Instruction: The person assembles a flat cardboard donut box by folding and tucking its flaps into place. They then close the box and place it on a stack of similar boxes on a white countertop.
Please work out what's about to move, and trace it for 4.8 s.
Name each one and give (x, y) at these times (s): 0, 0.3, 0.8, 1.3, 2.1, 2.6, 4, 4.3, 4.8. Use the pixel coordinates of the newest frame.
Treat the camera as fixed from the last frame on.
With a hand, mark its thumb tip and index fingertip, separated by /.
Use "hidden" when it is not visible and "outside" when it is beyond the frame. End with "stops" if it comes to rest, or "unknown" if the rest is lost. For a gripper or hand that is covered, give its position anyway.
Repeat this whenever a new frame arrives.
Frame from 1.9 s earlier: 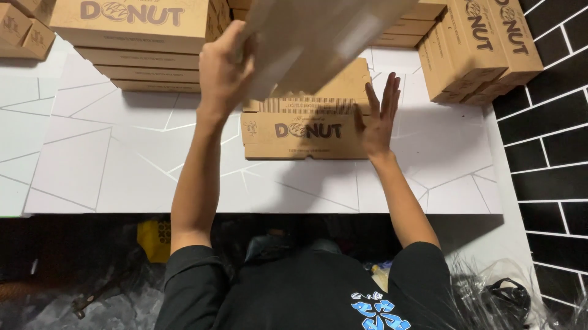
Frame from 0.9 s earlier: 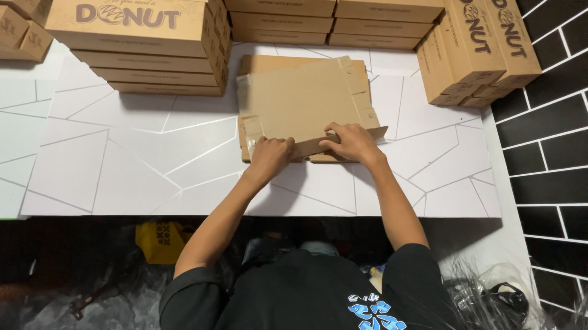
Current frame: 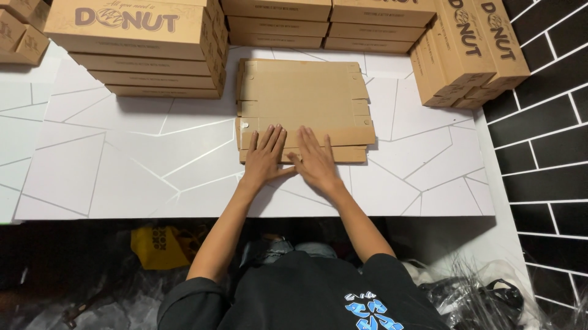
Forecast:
left hand: (299, 170)/(284, 131) (303, 170)/(283, 132) (302, 168)/(281, 137) (302, 169)/(276, 136) (303, 168)/(271, 136) (301, 169)/(270, 136) (285, 167)/(269, 138) (299, 169)/(269, 137) (290, 170)/(270, 138)
right hand: (286, 153)/(297, 132) (338, 138)/(354, 127) (294, 145)/(306, 130) (293, 144)/(313, 129) (304, 142)/(322, 129) (322, 141)/(334, 129) (265, 159)/(279, 138) (315, 144)/(324, 131) (278, 161)/(292, 140)

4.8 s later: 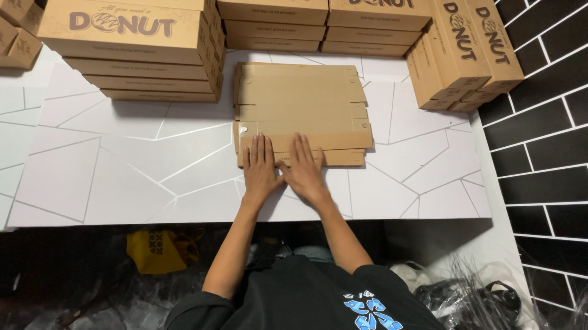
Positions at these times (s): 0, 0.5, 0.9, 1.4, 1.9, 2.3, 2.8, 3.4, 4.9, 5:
left hand: (288, 170)/(268, 138) (299, 170)/(269, 138) (287, 170)/(266, 140) (300, 171)/(268, 138) (296, 172)/(268, 140) (300, 171)/(269, 138) (295, 171)/(270, 138) (299, 170)/(271, 137) stops
right hand: (276, 161)/(290, 140) (334, 145)/(347, 133) (268, 162)/(279, 141) (340, 144)/(356, 133) (284, 152)/(291, 137) (337, 142)/(353, 132) (291, 158)/(292, 139) (297, 149)/(304, 135) (350, 141)/(357, 131) (347, 141)/(356, 131)

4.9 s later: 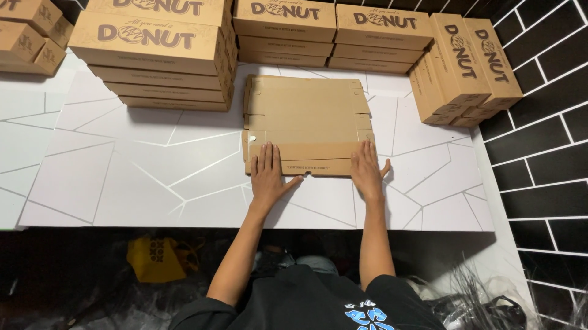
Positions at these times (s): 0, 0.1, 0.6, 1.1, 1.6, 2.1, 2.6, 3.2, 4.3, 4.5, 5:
left hand: (304, 178)/(276, 146) (304, 178)/(276, 146) (299, 180)/(275, 147) (303, 180)/(276, 147) (302, 180)/(277, 148) (299, 183)/(277, 149) (303, 180)/(276, 148) (299, 182)/(275, 150) (302, 181)/(275, 148) (303, 181)/(276, 149) (290, 177)/(274, 152)
right hand: (354, 152)/(361, 142) (351, 152)/(360, 143) (296, 163)/(299, 148) (317, 157)/(326, 144) (330, 154)/(336, 143) (293, 166)/(299, 150) (350, 156)/(358, 145) (292, 166)/(294, 151) (321, 160)/(325, 146) (350, 155)/(357, 145) (276, 170)/(278, 154)

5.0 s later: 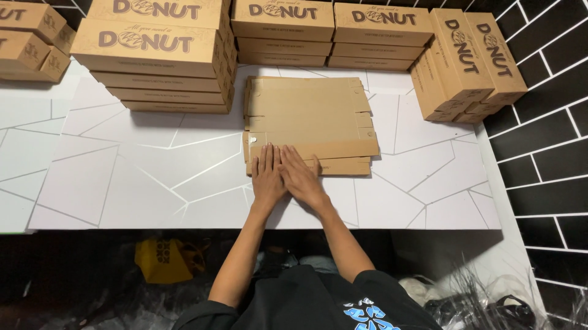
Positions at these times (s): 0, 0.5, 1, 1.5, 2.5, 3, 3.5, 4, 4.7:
left hand: (292, 174)/(276, 149) (304, 177)/(277, 146) (304, 177)/(277, 148) (305, 176)/(278, 148) (307, 176)/(279, 148) (305, 177)/(278, 148) (306, 177)/(279, 148) (305, 177)/(278, 147) (299, 179)/(277, 148)
right hand: (278, 165)/(280, 150) (344, 150)/(354, 142) (302, 154)/(304, 144) (323, 154)/(331, 143) (333, 151)/(342, 141) (317, 156)/(318, 146) (311, 157)/(317, 146) (334, 155)/(340, 145) (289, 168)/(289, 153)

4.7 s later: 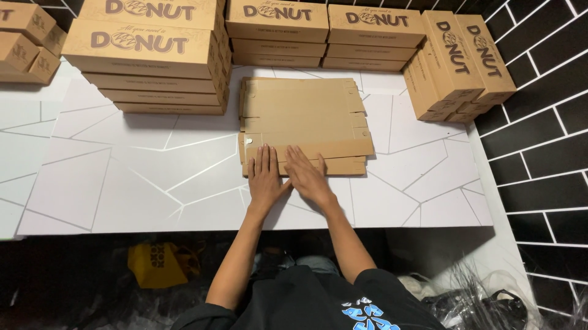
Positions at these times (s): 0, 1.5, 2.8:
right hand: (285, 168)/(285, 153) (321, 153)/(329, 144) (294, 160)/(297, 148)

